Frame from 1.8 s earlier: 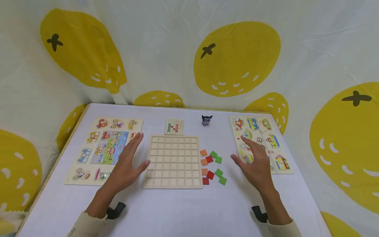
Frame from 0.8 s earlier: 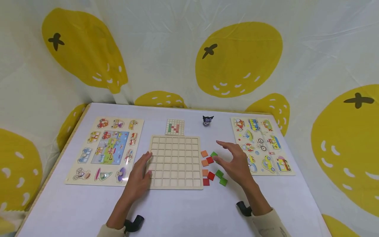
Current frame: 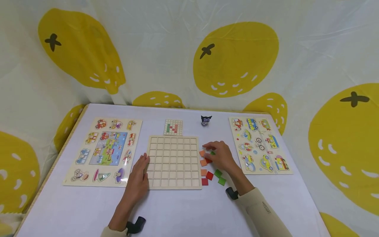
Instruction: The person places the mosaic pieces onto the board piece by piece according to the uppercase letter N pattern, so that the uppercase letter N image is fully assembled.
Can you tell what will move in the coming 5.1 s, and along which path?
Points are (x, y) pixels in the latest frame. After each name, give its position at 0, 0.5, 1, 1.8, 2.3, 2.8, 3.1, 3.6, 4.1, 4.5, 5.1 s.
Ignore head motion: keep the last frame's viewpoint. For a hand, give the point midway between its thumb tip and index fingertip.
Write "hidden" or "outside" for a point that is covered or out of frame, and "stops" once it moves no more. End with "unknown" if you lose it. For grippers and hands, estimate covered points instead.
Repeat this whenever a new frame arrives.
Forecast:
orange square tile: (203, 153) (202, 153) (202, 150) (186, 154) (181, 159) (181, 154) stops
right hand: (207, 151) (206, 153) (205, 149) (191, 154) (186, 159) (186, 154) (186, 152) (187, 152) (203, 157) (206, 163) (206, 164)

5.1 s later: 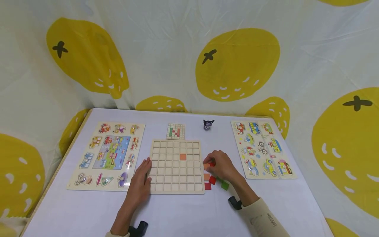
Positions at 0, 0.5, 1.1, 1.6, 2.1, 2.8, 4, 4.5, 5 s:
orange square tile: (207, 167) (205, 165) (190, 165) (184, 164) stops
orange square tile: (207, 176) (207, 176) (207, 176) (207, 176) (207, 176) (207, 176) (207, 174) (199, 171) (188, 171)
right hand: (209, 167) (207, 165) (194, 165) (189, 164) (188, 164) (200, 166) (209, 173) (203, 170) (192, 171)

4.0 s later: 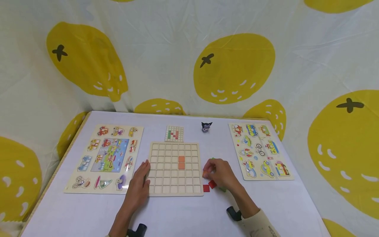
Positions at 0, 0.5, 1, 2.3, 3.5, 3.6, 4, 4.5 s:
orange square tile: (205, 176) (197, 172) (187, 173) (182, 173) stops
red square tile: (206, 188) (206, 188) (206, 188) (206, 188) (206, 188) (206, 188) (205, 186) (194, 186)
right hand: (207, 174) (201, 171) (191, 173) (195, 173) (209, 189) (209, 189) (208, 187) (199, 186)

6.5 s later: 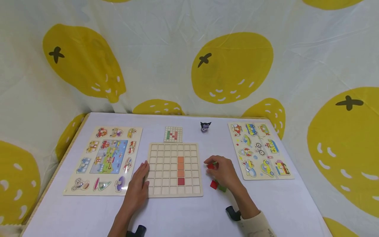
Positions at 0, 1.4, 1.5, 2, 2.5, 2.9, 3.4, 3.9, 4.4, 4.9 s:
red square tile: (211, 167) (203, 170) (199, 172) (182, 174) (174, 173) stops
right hand: (209, 169) (206, 171) (203, 171) (187, 174) (179, 172) (178, 173) (177, 174) (195, 177) (214, 183) (214, 186)

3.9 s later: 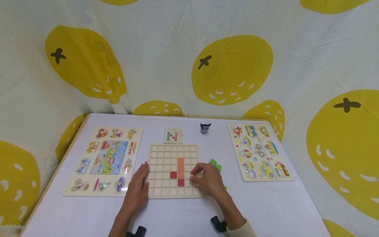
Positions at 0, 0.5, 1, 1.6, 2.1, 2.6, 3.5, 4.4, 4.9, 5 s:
red square tile: (213, 186) (212, 186) (211, 185) (207, 184) (199, 177) (184, 171) (168, 168) stops
right hand: (195, 178) (213, 184) (214, 187) (211, 186) (203, 178) (189, 171) (172, 167) (172, 165) (190, 162) (194, 162)

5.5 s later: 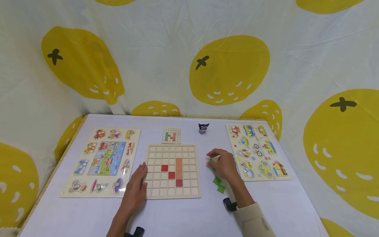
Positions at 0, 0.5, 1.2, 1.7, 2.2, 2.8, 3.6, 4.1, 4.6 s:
green square tile: (211, 161) (210, 162) (191, 162) (173, 162) (161, 161) (157, 161) stops
right hand: (211, 160) (213, 163) (196, 162) (178, 161) (166, 160) (162, 160) (170, 160) (194, 164) (217, 167)

